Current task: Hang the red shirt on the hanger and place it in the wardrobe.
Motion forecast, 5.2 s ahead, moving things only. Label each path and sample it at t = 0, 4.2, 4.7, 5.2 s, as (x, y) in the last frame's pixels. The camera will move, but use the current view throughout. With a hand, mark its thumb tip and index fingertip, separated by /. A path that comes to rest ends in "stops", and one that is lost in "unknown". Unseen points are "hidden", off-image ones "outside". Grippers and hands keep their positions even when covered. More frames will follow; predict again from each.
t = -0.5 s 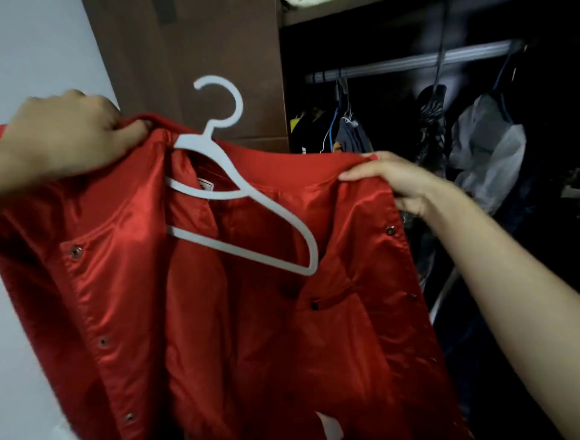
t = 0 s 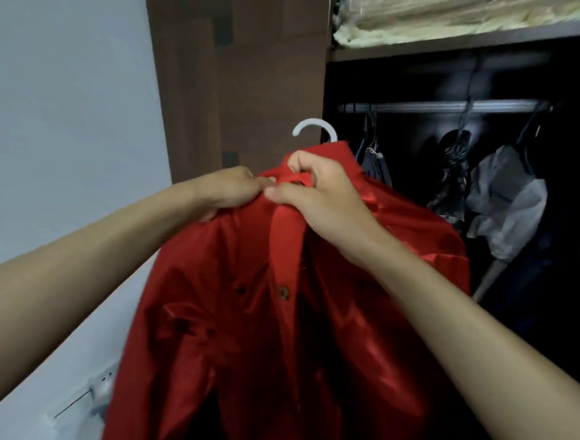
red satin jacket: (295, 304) (246, 337) (246, 336) (242, 341)
white plastic hanger: (326, 132) hidden hidden (286, 203)
right hand: (269, 196)/(290, 193) (287, 282)/(279, 280) (285, 277)/(274, 276) (286, 287)/(282, 292)

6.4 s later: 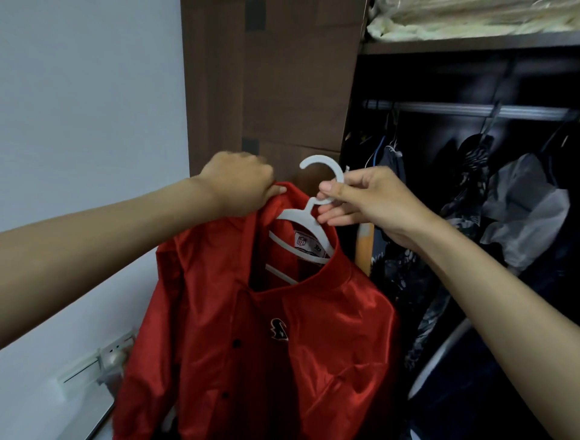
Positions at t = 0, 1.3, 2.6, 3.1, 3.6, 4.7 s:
red satin jacket: (263, 331) (317, 360) (401, 379) (566, 397) (474, 295) (398, 241)
white plastic hanger: (306, 218) (361, 217) hidden hidden (523, 132) (434, 124)
left hand: (290, 186)/(262, 180) (316, 233)/(301, 240) (368, 206)/(365, 218) (454, 185)/(431, 177) (404, 172)/(381, 167) (397, 181)/(382, 172)
right hand: (324, 185)/(321, 200) (371, 169)/(373, 189) unknown

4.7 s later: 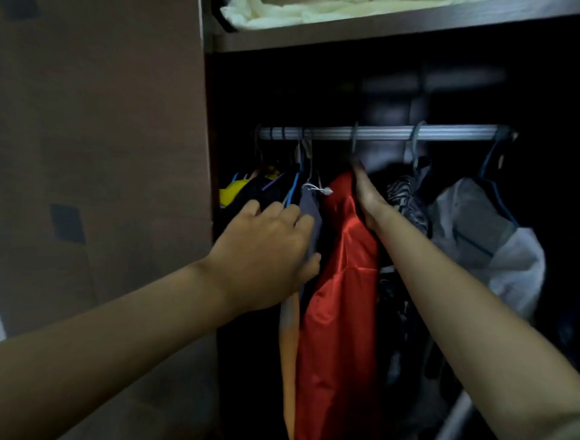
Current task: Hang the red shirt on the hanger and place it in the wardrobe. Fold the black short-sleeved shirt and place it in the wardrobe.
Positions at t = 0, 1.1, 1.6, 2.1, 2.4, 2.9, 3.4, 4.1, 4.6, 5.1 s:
red satin jacket: (340, 313) (341, 373) (344, 366) (340, 362) (339, 372) (324, 385) hidden hidden hidden hidden
left hand: (318, 253)/(294, 236) (330, 262)/(332, 256) (328, 276)/(338, 265) (314, 341)/(320, 334) (312, 361)/(316, 343) outside unknown
right hand: (349, 160)/(329, 185) (494, 274)/(504, 248) (412, 315)/(430, 301) (482, 433)/(467, 398) outside/(502, 431) outside unknown

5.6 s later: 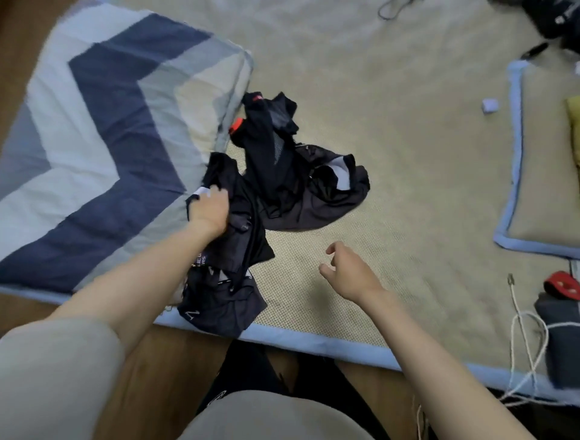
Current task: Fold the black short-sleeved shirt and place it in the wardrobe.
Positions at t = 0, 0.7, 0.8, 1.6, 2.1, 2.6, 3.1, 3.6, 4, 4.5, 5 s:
black short-sleeved jersey with yellow chevron: (227, 254) (239, 255) (259, 254) hidden hidden outside outside outside hidden outside outside
left hand: (221, 218)/(219, 197) (251, 153)/(276, 150) (289, 122)/(320, 114) unknown
right hand: (320, 264)/(330, 251) (325, 254)/(333, 236) (323, 224)/(340, 191) outside unknown

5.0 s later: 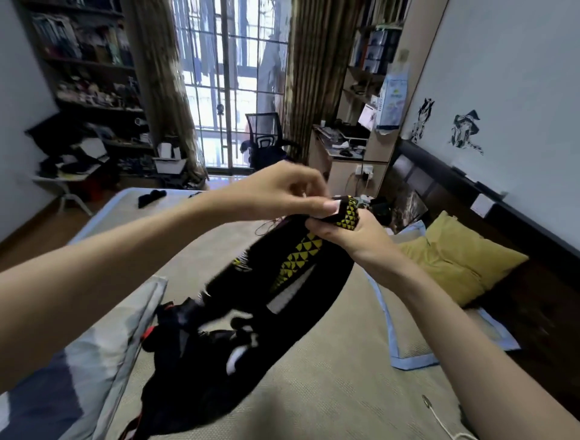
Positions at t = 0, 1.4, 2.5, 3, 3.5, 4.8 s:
black short-sleeved jersey with yellow chevron: (285, 281) (302, 302) (335, 299) (294, 277) (281, 304) (368, 336)
left hand: (334, 209)/(327, 206) (353, 210)/(349, 210) (264, 190)/(256, 193) (292, 156)/(284, 163) (267, 185)/(254, 187) (308, 241)/(316, 249)
right hand: (311, 223)/(306, 216) (343, 255)/(316, 245) (357, 226)/(361, 206) (351, 260)/(337, 242) (349, 257)/(327, 259) (410, 281)/(400, 273)

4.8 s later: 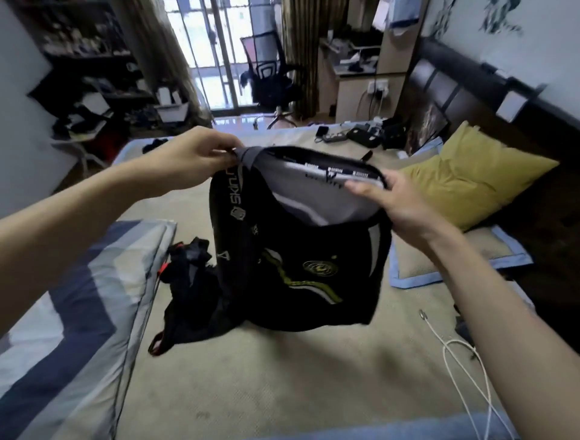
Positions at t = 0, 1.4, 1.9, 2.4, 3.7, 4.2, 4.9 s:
black short-sleeved jersey with yellow chevron: (304, 249) outside outside (301, 354) (305, 316) (302, 324) (303, 330)
left hand: (236, 157)/(247, 165) (89, 247)/(117, 259) (122, 426)/(162, 418) (284, 280)/(265, 293) (278, 253)/(275, 248) (362, 324)/(359, 302) (363, 336)/(357, 313)
right hand: (345, 189)/(341, 182) (424, 331)/(369, 308) outside (340, 283)/(342, 293) (346, 282)/(353, 287) (396, 288)/(399, 290) (404, 329)/(417, 315)

